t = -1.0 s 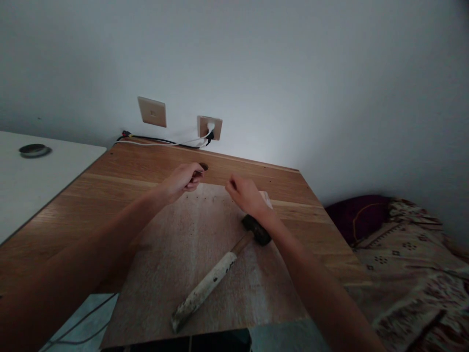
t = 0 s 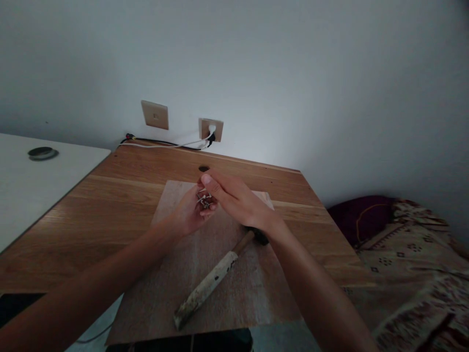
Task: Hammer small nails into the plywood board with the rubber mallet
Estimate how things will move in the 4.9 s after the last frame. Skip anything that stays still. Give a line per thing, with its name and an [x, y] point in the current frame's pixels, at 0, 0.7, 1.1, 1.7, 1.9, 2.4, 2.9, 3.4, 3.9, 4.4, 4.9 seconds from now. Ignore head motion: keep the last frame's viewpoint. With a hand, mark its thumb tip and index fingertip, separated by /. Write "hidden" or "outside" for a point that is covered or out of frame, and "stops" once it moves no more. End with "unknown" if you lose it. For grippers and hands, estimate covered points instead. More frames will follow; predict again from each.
black rubber mallet with white handle: [233, 254] [233, 254] [233, 254] [231, 253] [213, 244] [150, 260] [76, 279] [234, 273] [235, 263] [242, 230] [242, 230]
square plywood board: [213, 248] [213, 248] [213, 248] [213, 248] [213, 248] [213, 248] [213, 248] [213, 248] [213, 248] [175, 243] [118, 236]
bunch of small metal nails: [205, 200] [221, 225] stops
left hand: [208, 187]/[210, 193] [202, 140]/[230, 163] unknown
right hand: [198, 177]/[201, 197] [294, 209]/[279, 202] [301, 241]/[295, 236] [277, 257]/[272, 254] [274, 254]/[266, 252] [234, 246]/[226, 246] [246, 238]/[243, 229] [282, 254]/[279, 236] [292, 257]/[289, 247] [250, 260]/[246, 241] [196, 255]/[192, 237]

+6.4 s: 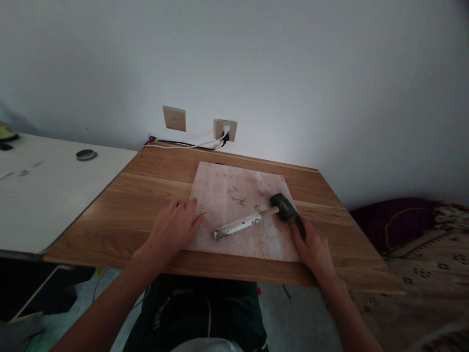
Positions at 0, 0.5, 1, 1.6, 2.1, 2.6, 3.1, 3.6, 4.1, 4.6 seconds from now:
black rubber mallet with white handle: [259, 216] [260, 211] [234, 167] [184, 162] [181, 164] [186, 168] [185, 167] [187, 171] stops
left hand: [202, 216]/[193, 211] [251, 228]/[241, 216] [224, 179]/[222, 183] [188, 168]/[181, 174] [188, 171]/[180, 175] [191, 175]/[180, 176] stops
right hand: [293, 225]/[294, 215] [292, 220]/[291, 212] [292, 220]/[291, 212] [249, 201]/[240, 197] [220, 172]/[215, 170] [221, 172]/[217, 172] [219, 171]/[218, 173] [230, 167]/[233, 164] [235, 182]/[231, 178] [230, 173]/[222, 171]

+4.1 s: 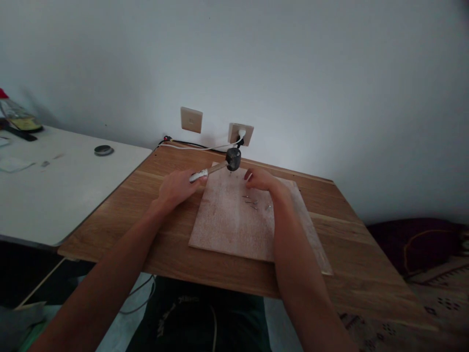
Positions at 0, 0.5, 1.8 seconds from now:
right hand: [248, 187]/[243, 182] [242, 177]/[234, 175] [245, 196]/[241, 185]

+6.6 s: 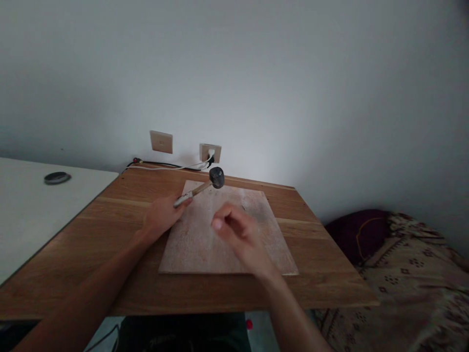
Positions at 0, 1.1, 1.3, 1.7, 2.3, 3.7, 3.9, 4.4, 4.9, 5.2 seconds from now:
black rubber mallet with white handle: [191, 195] [191, 195] [192, 195] [200, 193] [200, 195] [208, 194] stops
left hand: [188, 199]/[182, 202] [188, 200]/[181, 204] [190, 200]/[183, 205] [197, 197]/[188, 200] [198, 198]/[190, 203] [205, 197]/[196, 200] [204, 197]/[195, 200] [204, 199]/[196, 202] stops
right hand: [221, 211]/[221, 216] [226, 195]/[220, 195] [223, 195]/[221, 196] [227, 197]/[228, 194] [231, 206]/[229, 205] [238, 200]/[237, 195] [241, 215]/[240, 214] [244, 197]/[239, 198] [240, 194]/[235, 197] [237, 195]/[235, 195]

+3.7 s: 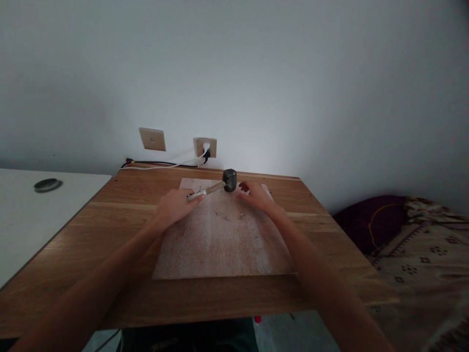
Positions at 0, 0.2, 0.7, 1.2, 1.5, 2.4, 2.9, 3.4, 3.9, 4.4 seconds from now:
black rubber mallet with white handle: [205, 192] [202, 193] [204, 193] [202, 191] [205, 192] [215, 192] [214, 190] [214, 190] [223, 188] [220, 193]
left hand: [202, 195]/[193, 198] [200, 195]/[192, 199] [201, 197]/[194, 201] [200, 194]/[193, 201] [203, 195]/[196, 201] [213, 195]/[204, 199] [211, 193]/[203, 199] [211, 193]/[203, 201] [220, 191]/[211, 196] [218, 195]/[209, 200]
right hand: [238, 195]/[237, 190] [241, 212]/[240, 210] [244, 192]/[240, 193] [240, 189]/[235, 193] [237, 190]/[235, 191] [228, 218]/[225, 221] [252, 192]/[246, 193] [245, 191]/[243, 190] [244, 195]/[248, 190] [239, 207]/[235, 206]

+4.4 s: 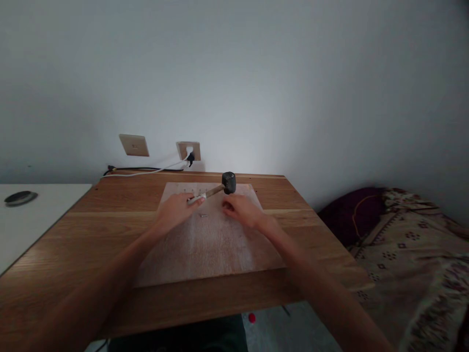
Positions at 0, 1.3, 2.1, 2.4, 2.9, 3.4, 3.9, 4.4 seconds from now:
black rubber mallet with white handle: [205, 196] [212, 193] [213, 190] [217, 192] [217, 194] [223, 210] [222, 216] [222, 216]
square plywood board: [209, 227] [209, 227] [209, 227] [209, 227] [209, 227] [209, 227] [210, 226] [259, 223]
left hand: [202, 197]/[195, 202] [210, 195]/[202, 205] [211, 193]/[203, 204] [215, 194]/[207, 204] [216, 198]/[207, 201] [210, 218]/[207, 215] [166, 236]/[159, 230] [229, 246]/[226, 231]
right hand: [224, 208]/[221, 207] [240, 193]/[239, 191] [240, 193]/[235, 191] [238, 192]/[238, 193] [241, 198]/[244, 186] [262, 203]/[263, 193] [259, 247]/[259, 232] [307, 232]/[310, 224]

